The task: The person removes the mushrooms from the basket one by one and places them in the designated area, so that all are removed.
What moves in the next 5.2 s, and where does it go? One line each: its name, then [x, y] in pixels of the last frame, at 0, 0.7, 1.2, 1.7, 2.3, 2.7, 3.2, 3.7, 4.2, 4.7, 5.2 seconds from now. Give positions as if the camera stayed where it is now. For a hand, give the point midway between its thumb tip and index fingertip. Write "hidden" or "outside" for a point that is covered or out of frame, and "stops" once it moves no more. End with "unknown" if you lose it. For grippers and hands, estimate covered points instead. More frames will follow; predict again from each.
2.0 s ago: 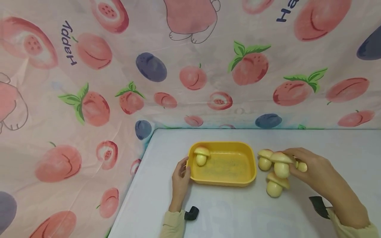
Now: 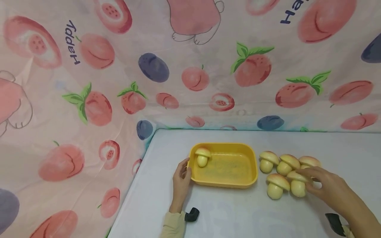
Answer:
right hand: [300, 178] [300, 181] [299, 180] [293, 178] [279, 172] [270, 168] [261, 164] [251, 159] [244, 157] [239, 157] [232, 156]

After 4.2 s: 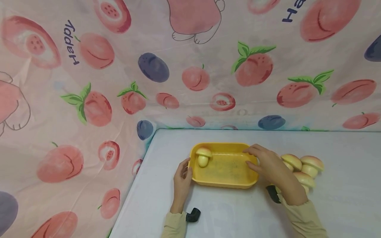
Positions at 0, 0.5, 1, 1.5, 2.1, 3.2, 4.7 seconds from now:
right hand: [245, 158] [240, 157] [233, 156] [229, 156] [222, 154] [208, 154] [202, 158]

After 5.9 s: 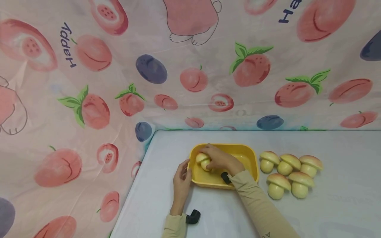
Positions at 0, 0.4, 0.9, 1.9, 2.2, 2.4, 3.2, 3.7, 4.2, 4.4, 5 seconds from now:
yellow toy mushroom: [204, 161] [206, 159] [210, 157] [226, 158] [231, 159] [234, 159] [248, 157] [263, 158] [275, 159] [283, 160] [299, 164]
right hand: [203, 159] [205, 157] [208, 156] [224, 158] [229, 158] [233, 158] [247, 156] [261, 157] [274, 159] [281, 160] [297, 165]

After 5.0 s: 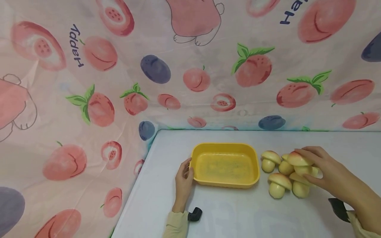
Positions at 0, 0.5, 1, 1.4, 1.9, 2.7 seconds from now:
yellow toy mushroom: [301, 163] [312, 169] [320, 175] [327, 179] [329, 184] [328, 189]
right hand: [299, 165] [311, 171] [321, 174] [327, 178] [328, 182] [328, 188]

